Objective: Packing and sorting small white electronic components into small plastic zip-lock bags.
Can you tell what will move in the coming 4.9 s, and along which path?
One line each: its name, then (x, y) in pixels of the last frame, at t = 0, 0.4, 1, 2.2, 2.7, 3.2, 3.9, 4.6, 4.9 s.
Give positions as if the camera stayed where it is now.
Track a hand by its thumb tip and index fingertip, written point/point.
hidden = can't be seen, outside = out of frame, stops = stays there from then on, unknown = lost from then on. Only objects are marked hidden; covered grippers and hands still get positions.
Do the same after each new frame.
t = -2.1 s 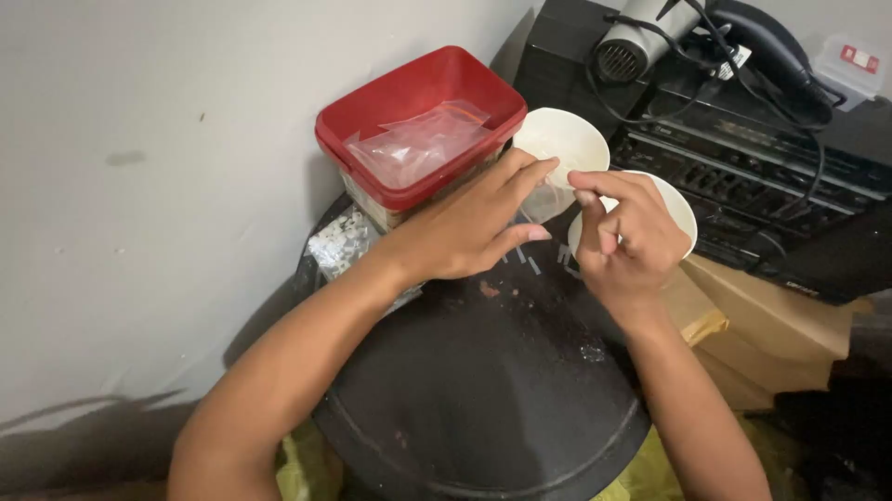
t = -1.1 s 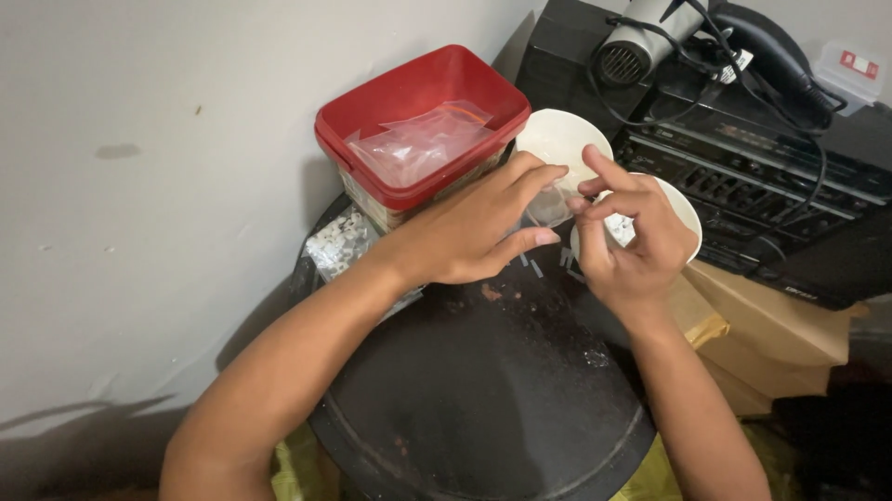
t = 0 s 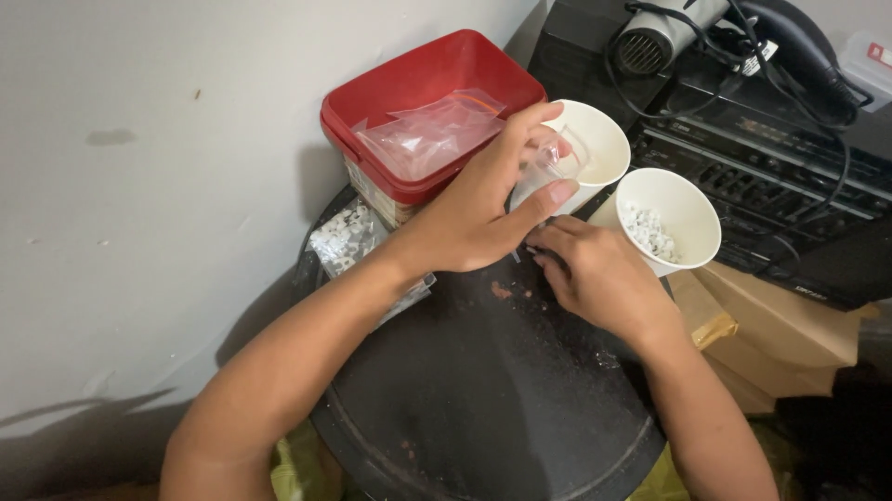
small clear zip-lock bag: (541, 181) (548, 178) (564, 205) (561, 214) stops
tiny translucent tube piece: hidden hidden (610, 189) (592, 191) stops
left hand: (567, 189)/(560, 107) (562, 185)/(564, 112) (579, 238)/(591, 142) (576, 253)/(589, 150) (576, 256)/(591, 154) (576, 257)/(592, 152) (574, 261)/(593, 154) (576, 250)/(597, 162) (580, 249)/(597, 173)
right hand: (544, 260)/(523, 237) (553, 260)/(543, 238) (631, 182)/(626, 182) (607, 190)/(608, 189) (608, 188)/(604, 190) (606, 190)/(604, 187) (604, 191)/(599, 191) (602, 196)/(599, 199) (607, 199)/(600, 202)

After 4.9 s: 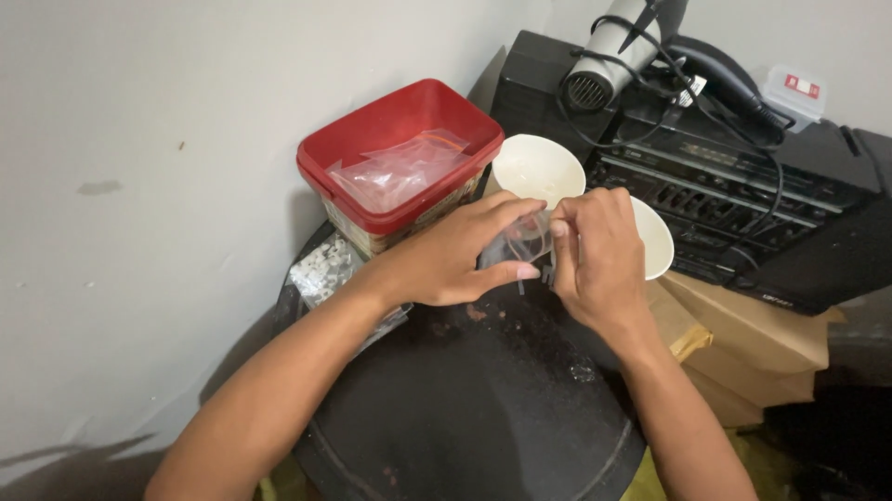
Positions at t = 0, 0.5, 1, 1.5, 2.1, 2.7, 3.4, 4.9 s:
small clear zip-lock bag: (520, 239) (522, 234) (523, 228) (505, 220) (503, 221) (510, 220) (510, 218) (502, 216)
tiny translucent tube piece: (545, 274) (545, 274) (545, 274) hidden hidden (543, 220) (571, 169) (533, 187)
left hand: (535, 266)/(547, 198) (533, 256)/(548, 193) (530, 253)/(545, 193) (518, 234)/(528, 184) (518, 239)/(527, 190) (518, 237)/(528, 185) (518, 242)/(531, 185) (516, 235)/(525, 178)
right hand: (559, 220)/(555, 224) (560, 214)/(551, 208) (556, 214)/(556, 214) (544, 255)/(539, 249) (546, 284)/(534, 272) (552, 222)/(548, 210) (575, 164)/(578, 166) (540, 184)/(537, 187)

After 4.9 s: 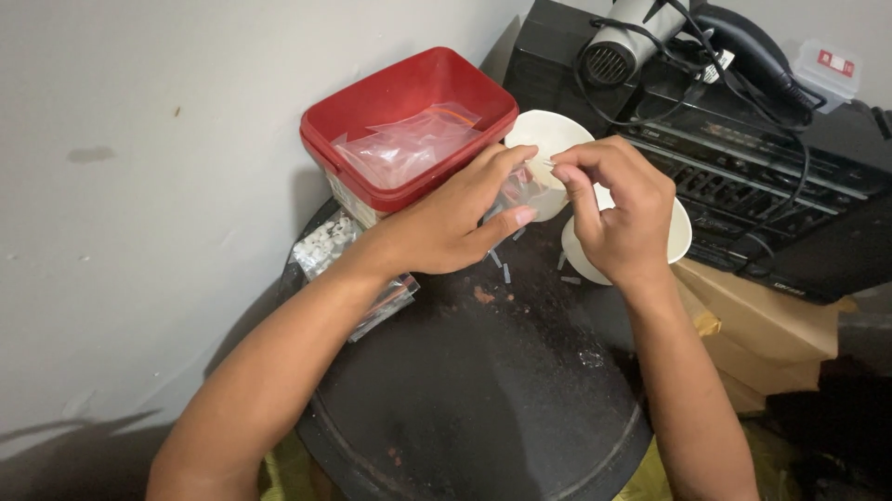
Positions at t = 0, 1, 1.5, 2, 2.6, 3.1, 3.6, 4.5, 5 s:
tiny translucent tube piece: (549, 164) (548, 172) (546, 173) (557, 166) (556, 167) (546, 170) (539, 180) hidden hidden
right hand: (557, 161)/(554, 164) (555, 169)/(554, 164) (557, 169)/(553, 166) (570, 162)/(556, 171) (565, 166)/(563, 157) (571, 164)/(558, 162) (563, 171)/(549, 172) (576, 271)/(554, 262) (561, 245)/(538, 244)

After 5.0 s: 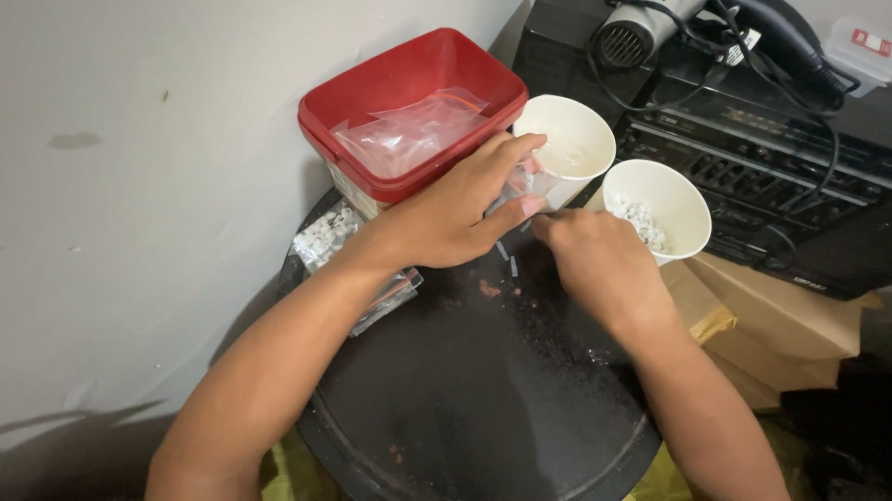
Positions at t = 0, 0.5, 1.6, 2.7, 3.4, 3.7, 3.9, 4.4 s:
small clear zip-lock bag: (524, 184) (526, 183) (526, 192) (532, 197) stops
tiny translucent tube piece: hidden (561, 175) (567, 171) (578, 162) (577, 175) (574, 176) (565, 175) (560, 178)
left hand: (538, 204)/(551, 144) (537, 203)/(552, 140) (538, 220)/(548, 153) (543, 223)/(553, 153) (548, 234)/(559, 160) (548, 236)/(557, 158) stops
right hand: (572, 239)/(548, 237) (574, 177)/(563, 163) (593, 151)/(571, 157) (597, 152)/(586, 162) (597, 165)/(615, 208) (583, 165)/(607, 175) (568, 170)/(574, 170) (576, 165)/(569, 171)

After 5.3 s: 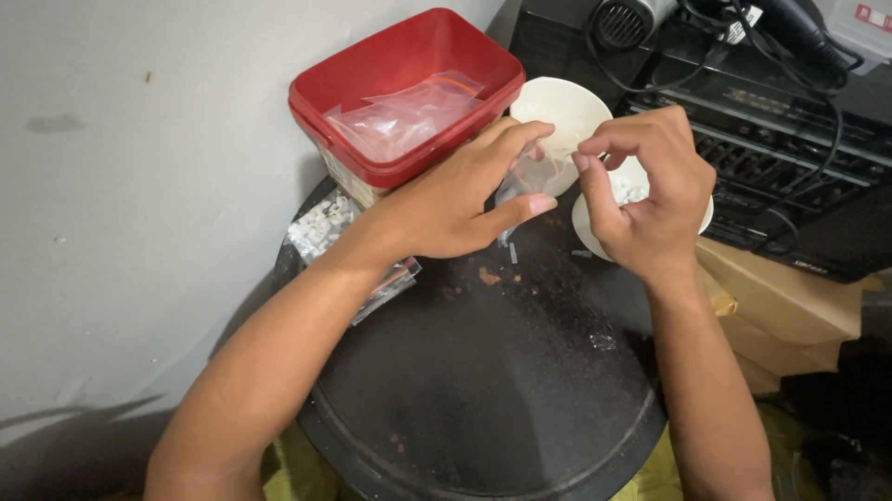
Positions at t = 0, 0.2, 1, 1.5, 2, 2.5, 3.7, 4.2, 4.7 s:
tiny translucent tube piece: (581, 253) (581, 253) (581, 253) hidden hidden hidden (609, 153) (616, 159) (601, 149)
left hand: (548, 203)/(555, 128) (551, 204)/(555, 131) (553, 203)/(557, 128) (536, 165)/(540, 95) (538, 170)/(536, 98) (536, 167)/(534, 96) (566, 219)/(573, 131) (564, 218)/(574, 132) (558, 216)/(561, 123)
right hand: (587, 146)/(588, 156) (590, 150)/(599, 170) (584, 156)/(599, 171) (559, 221)/(554, 224) (588, 256)/(569, 248) (597, 267)/(575, 241) (612, 150)/(630, 170) (643, 144)/(663, 161) (601, 149)/(618, 150)

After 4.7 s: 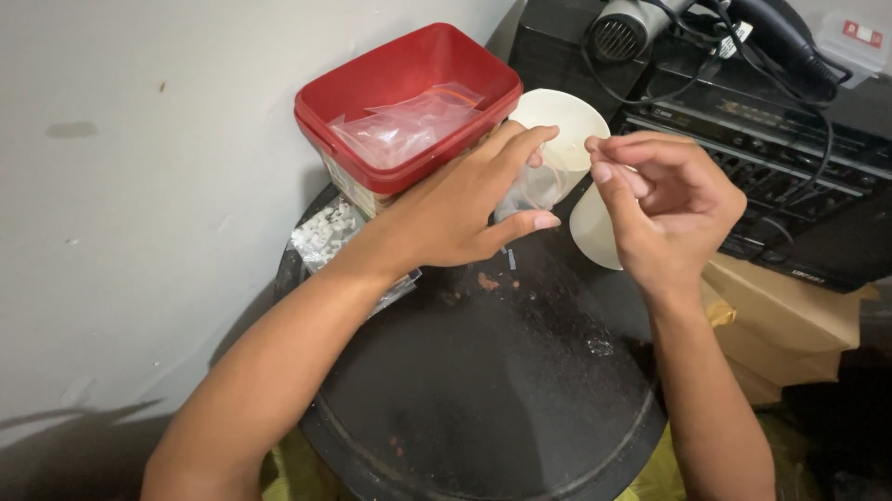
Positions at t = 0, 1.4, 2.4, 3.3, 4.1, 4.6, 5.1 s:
tiny translucent tube piece: (596, 156) (571, 174) (589, 170) (591, 161) (569, 164) hidden hidden
left hand: (556, 221)/(558, 132) (550, 223)/(558, 144) (548, 235)/(568, 149) (546, 228)/(563, 151) (547, 217)/(563, 146) (547, 228)/(565, 156) (544, 208)/(553, 163)
right hand: (597, 157)/(614, 157) (574, 170)/(592, 167) (597, 158)/(583, 190) (601, 157)/(612, 152) (582, 171)/(571, 166) (546, 213)/(551, 214) (577, 201)/(614, 203)

